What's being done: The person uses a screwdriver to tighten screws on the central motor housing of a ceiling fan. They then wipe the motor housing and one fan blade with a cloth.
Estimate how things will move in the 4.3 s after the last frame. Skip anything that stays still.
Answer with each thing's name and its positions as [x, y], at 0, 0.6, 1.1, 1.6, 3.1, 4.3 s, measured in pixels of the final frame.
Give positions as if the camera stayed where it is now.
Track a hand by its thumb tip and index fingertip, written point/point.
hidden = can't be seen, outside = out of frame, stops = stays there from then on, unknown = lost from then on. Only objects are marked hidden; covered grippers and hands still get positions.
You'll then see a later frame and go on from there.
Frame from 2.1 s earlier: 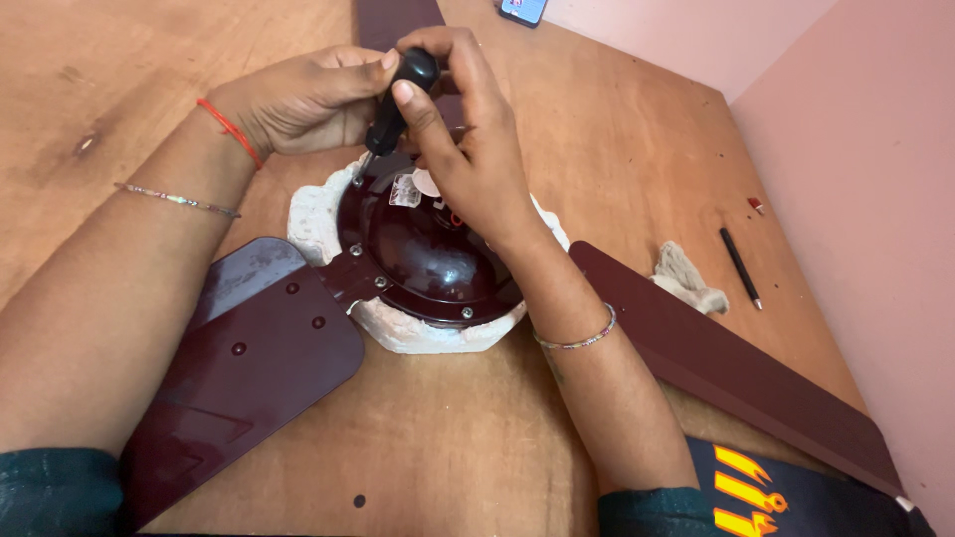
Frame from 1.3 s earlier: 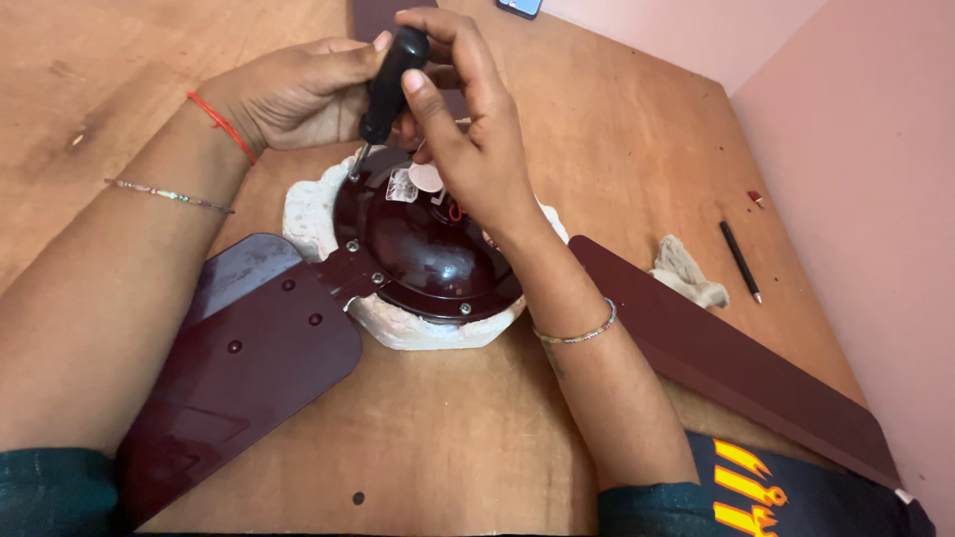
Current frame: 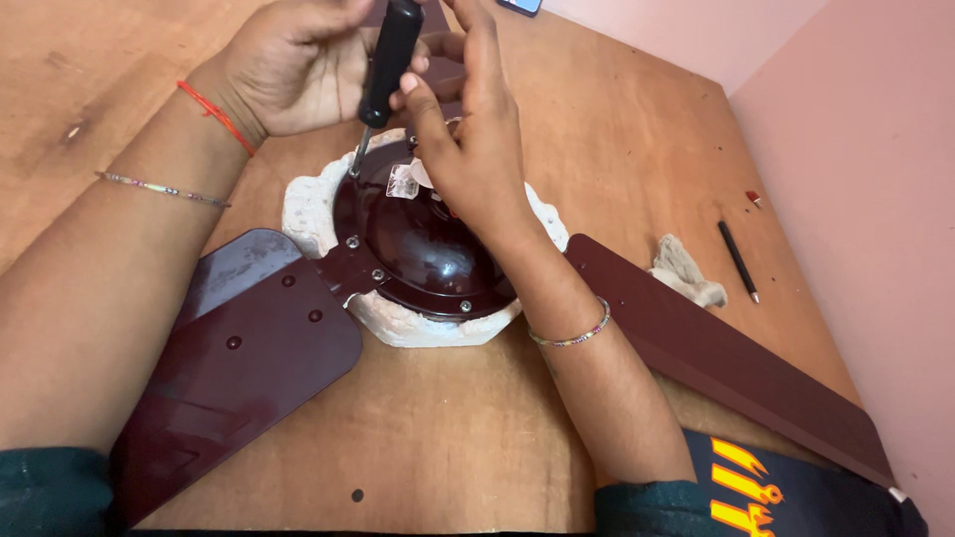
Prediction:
left hand: outside/[404, 21] [364, 8]/[403, 18] [370, 7]/[400, 29] outside/[385, 31] outside/[403, 12] outside
right hand: [407, 75]/outside [402, 91]/[446, 3] [401, 109]/[447, 20] [401, 111]/outside [413, 111]/[450, 9] [410, 115]/[449, 4]

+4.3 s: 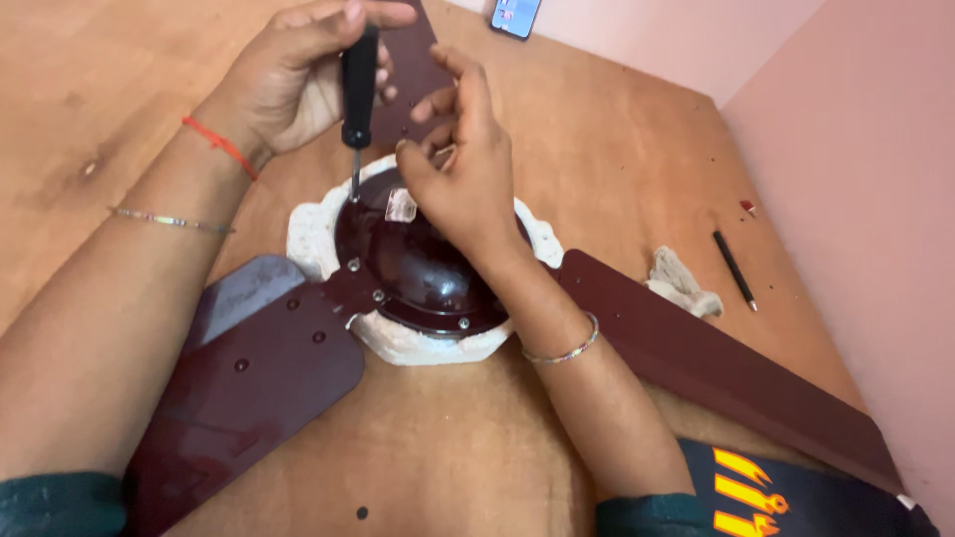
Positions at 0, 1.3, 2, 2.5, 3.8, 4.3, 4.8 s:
black-handled screwdriver: [358, 109] [342, 96] [333, 94] [336, 104] [367, 117] [351, 105] [349, 108]
left hand: [350, 6]/[390, 15] outside/[350, 34] outside/[341, 28] outside/[338, 26] [374, 3]/[391, 41] outside/[371, 34] outside/[368, 36]
right hand: [403, 142]/[434, 39] [396, 115]/[390, 88] [404, 135]/[396, 126] [408, 146]/[401, 136] stops

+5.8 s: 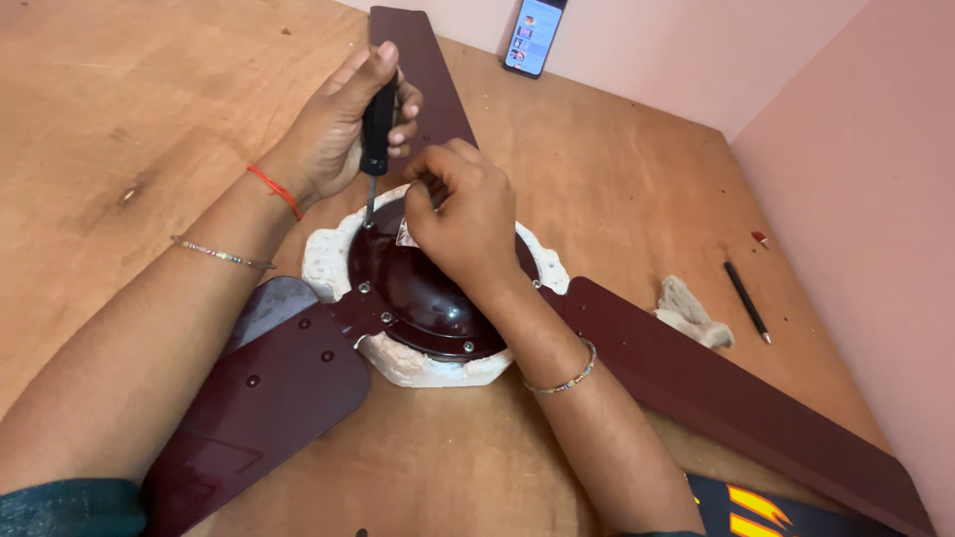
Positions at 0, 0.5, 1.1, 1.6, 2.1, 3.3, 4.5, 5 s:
black-handled screwdriver: [376, 145] [380, 145] [395, 157] [397, 145] [406, 150] [397, 150] [419, 167] [409, 164]
left hand: [381, 43]/[389, 77] [366, 29]/[404, 95] [406, 60]/[425, 115] [419, 62]/[413, 76] [404, 74]/[432, 111] [396, 74]/[430, 116] [436, 117]/[468, 117] [428, 98]/[444, 108]
right hand: [420, 182]/[414, 175] [420, 181]/[414, 175] [407, 171]/[400, 161] [419, 167]/[412, 157] [419, 181]/[416, 171] [415, 175]/[411, 165] [421, 154]/[438, 102] [418, 163]/[439, 70]

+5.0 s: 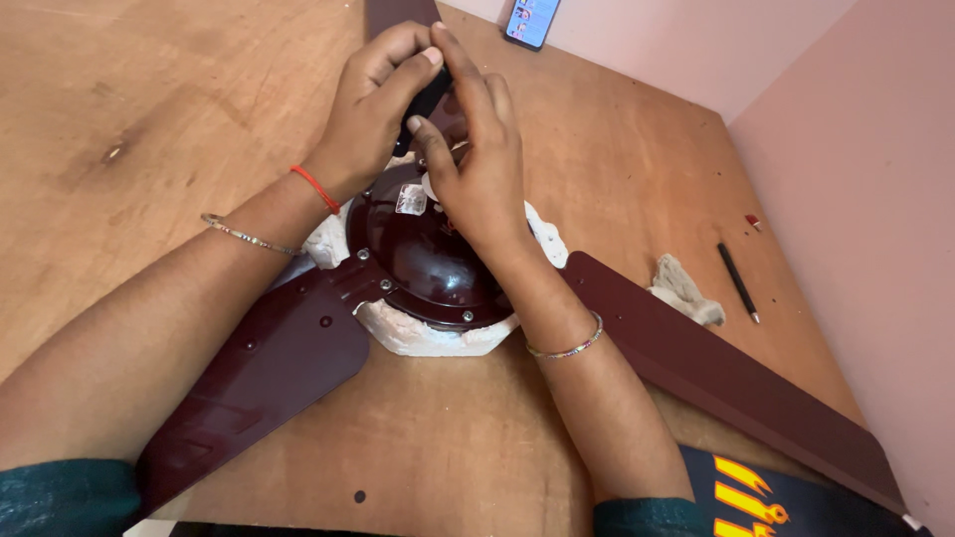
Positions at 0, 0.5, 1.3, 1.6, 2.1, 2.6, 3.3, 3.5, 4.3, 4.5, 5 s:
black-handled screwdriver: [409, 127] [409, 106] [357, 104] [366, 109] [368, 106] [376, 109] [408, 132] [405, 133] [603, 248] [582, 240] hidden
left hand: [430, 56]/[446, 68] [415, 28]/[441, 83] outside/[372, 38] outside/[381, 54] outside/[401, 36] [383, 15]/[399, 41] [409, 41]/[435, 119] [400, 44]/[432, 118] [429, 151]/[425, 138] [430, 158]/[426, 139] [426, 161]/[422, 138]
right hand: [417, 127]/[443, 24] [403, 135]/[430, 30] [418, 148]/[460, 40] [425, 148]/[451, 52] [421, 148]/[442, 61] [417, 150]/[430, 76] [418, 115]/[457, 47] [414, 115]/[436, 65] [595, 238]/[583, 220] [591, 238]/[602, 230] [692, 254]/[698, 254]

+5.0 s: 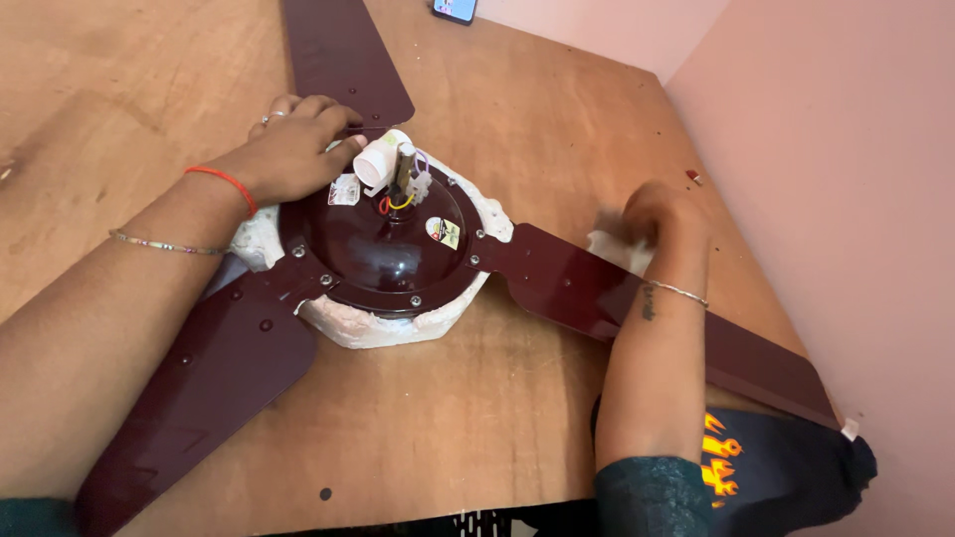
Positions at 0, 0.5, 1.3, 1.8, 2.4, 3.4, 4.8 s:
off-white cloth: [621, 245] [456, 190] [385, 157] [415, 66] [468, 102] [484, 174] [494, 148]
white cylindrical capacitor: [379, 160] [379, 160] [373, 169] [352, 194] [357, 198] [362, 202] [354, 183]
right hand: [639, 218]/[645, 218] [471, 194]/[440, 175] [431, 178]/[405, 165] [435, 187]/[394, 150] [437, 191]/[407, 165] [444, 215]/[423, 196] [439, 186]/[438, 177]

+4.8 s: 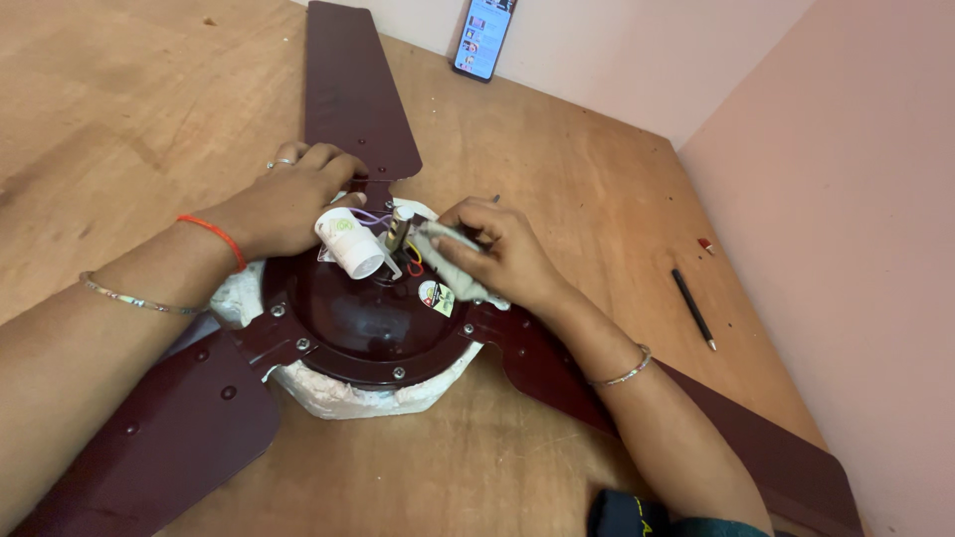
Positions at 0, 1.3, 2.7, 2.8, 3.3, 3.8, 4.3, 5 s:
off-white cloth: [454, 264] [345, 357] [421, 297] [439, 300] [436, 290] [362, 164] [388, 175] [380, 162]
white cylindrical capacitor: [349, 243] [371, 215] [409, 220] stops
left hand: [361, 202]/[361, 171] [355, 203]/[359, 174] [369, 153]/[364, 135] [428, 295]/[428, 227] [445, 271]/[459, 244] [318, 166]/[351, 162] [358, 206]/[364, 183] [364, 199]/[361, 180]
right hand: [437, 248]/[438, 239] [339, 410]/[313, 304] [412, 296]/[430, 304] [426, 284]/[419, 284] [478, 268]/[426, 232] [462, 213]/[446, 181] [448, 222]/[438, 187] [439, 226]/[434, 189]

